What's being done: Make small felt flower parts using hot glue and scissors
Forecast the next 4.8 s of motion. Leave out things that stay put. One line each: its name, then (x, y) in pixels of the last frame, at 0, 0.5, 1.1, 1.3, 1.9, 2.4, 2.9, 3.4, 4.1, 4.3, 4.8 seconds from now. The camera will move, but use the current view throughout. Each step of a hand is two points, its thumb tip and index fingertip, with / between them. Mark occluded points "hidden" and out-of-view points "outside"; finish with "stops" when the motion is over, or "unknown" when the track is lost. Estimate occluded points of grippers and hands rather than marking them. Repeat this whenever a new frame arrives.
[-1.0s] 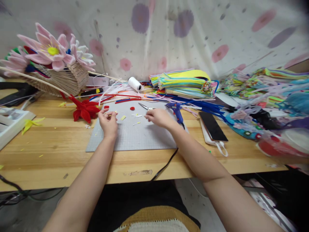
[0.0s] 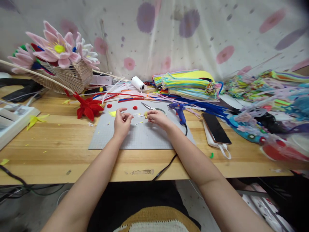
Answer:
small pale yellow felt strip: (146, 116) (142, 118) (141, 118) (141, 118) (140, 118) (139, 118) (138, 120) (139, 122) (140, 122) (141, 122) (143, 121)
thin white stamen stick: (129, 115) (136, 116) (137, 116) (137, 116) (136, 116) (136, 116) (137, 116) (137, 117) (137, 117) stops
left hand: (132, 116)/(127, 110) (134, 117)/(130, 110) (136, 118)/(133, 110) (136, 118)/(134, 110) (135, 119)/(133, 110) (135, 118)/(128, 111) (136, 118)/(127, 112) (137, 119)/(129, 112) (137, 118)/(130, 113) (135, 113)/(130, 110) (140, 115)/(135, 112)
right hand: (147, 118)/(146, 116) (143, 119)/(142, 120) (142, 120)/(143, 122) (142, 120)/(142, 122) (142, 120)/(143, 121) (141, 120)/(141, 121) (139, 121)/(140, 121) (139, 119)/(140, 114) (139, 120)/(140, 114) (140, 121)/(139, 114) (142, 120)/(141, 114)

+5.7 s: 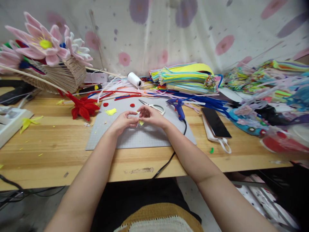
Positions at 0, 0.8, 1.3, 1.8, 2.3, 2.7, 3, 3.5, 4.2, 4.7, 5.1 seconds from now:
small pale yellow felt strip: (141, 122) (138, 116) (138, 116) (137, 114) stops
left hand: (141, 119)/(137, 114) (137, 114)/(132, 111) (139, 116)/(132, 110) (138, 114)/(128, 110) (138, 113)/(130, 109) (139, 111)/(132, 108) (138, 112)/(131, 107) (138, 112)/(129, 108) (138, 114)/(128, 110) (138, 114)/(130, 109) (138, 113)/(131, 108)
right hand: (139, 120)/(138, 112) (140, 115)/(141, 110) (139, 116)/(140, 110) (138, 113)/(140, 108) (135, 116)/(139, 108) (137, 116)/(141, 109) (137, 116)/(141, 108) (138, 114)/(142, 107) (140, 113)/(144, 106) (137, 117)/(140, 108) (137, 116)/(141, 109)

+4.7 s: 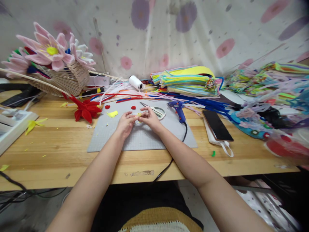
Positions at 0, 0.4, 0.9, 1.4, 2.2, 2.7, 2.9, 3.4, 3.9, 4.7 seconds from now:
left hand: (139, 117)/(131, 112) (139, 115)/(132, 111) (138, 116)/(129, 112) (139, 115)/(130, 113) (139, 113)/(132, 111) (139, 114)/(129, 111) (139, 115)/(128, 111) (140, 115)/(129, 112) (139, 115)/(130, 111) (135, 115)/(125, 112)
right hand: (138, 119)/(141, 111) (138, 119)/(142, 111) (138, 117)/(143, 111) (138, 119)/(142, 111) (138, 118)/(142, 111) (139, 117)/(143, 111) (138, 117)/(143, 111) (138, 118)/(142, 111) (139, 118)/(143, 111) (146, 118)/(149, 113)

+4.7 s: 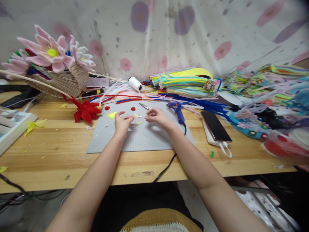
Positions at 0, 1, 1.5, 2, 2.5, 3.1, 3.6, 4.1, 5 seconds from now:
blue hot glue gun: (177, 110) (159, 113) (152, 116) (153, 116) (153, 115) (153, 115) (160, 112) (175, 106) (175, 110)
right hand: (146, 119)/(149, 114) (154, 115)/(157, 120) (147, 121)/(150, 122) (147, 121)/(149, 122) (147, 120)/(149, 121) (148, 121)/(149, 121) (155, 116)/(158, 119) (169, 109)/(173, 110) (135, 118)/(138, 115)

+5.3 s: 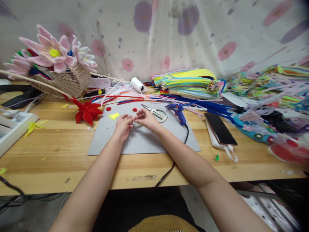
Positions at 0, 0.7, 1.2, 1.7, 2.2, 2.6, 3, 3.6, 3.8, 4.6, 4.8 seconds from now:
small pale yellow felt strip: (135, 119) (137, 119) (137, 118) (138, 118) (139, 117) (138, 118) (139, 118) (139, 117) (142, 117) (139, 120) (140, 120)
left hand: (136, 117)/(128, 115) (137, 118)/(126, 112) (137, 115)/(128, 111) (137, 119)/(126, 112) (139, 119)/(128, 111) (138, 117)/(130, 113) (139, 120)/(132, 114) (139, 122)/(131, 114) (133, 117)/(129, 113) (132, 119)/(129, 112) (140, 128)/(137, 116)
right hand: (134, 121)/(137, 115) (137, 124)/(140, 117) (137, 122)/(141, 116) (137, 124)/(139, 117) (139, 116)/(141, 112) (139, 118)/(141, 112) (138, 117)/(142, 113) (139, 119)/(141, 114) (143, 117)/(145, 112) (139, 123)/(140, 120) (140, 123)/(141, 119)

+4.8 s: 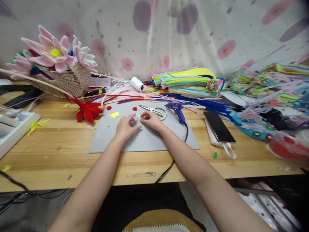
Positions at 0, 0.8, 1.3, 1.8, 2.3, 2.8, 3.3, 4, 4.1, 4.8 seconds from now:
left hand: (140, 126)/(137, 115) (128, 118)/(129, 112) (114, 115)/(111, 109) unknown
right hand: (140, 121)/(141, 117) (147, 117)/(145, 113) (152, 109)/(151, 107) (144, 111)/(144, 109) (141, 113)/(138, 109) (146, 115)/(143, 111) (146, 116)/(143, 112) (150, 112)/(149, 105) (151, 109)/(152, 102) (140, 115)/(141, 109)

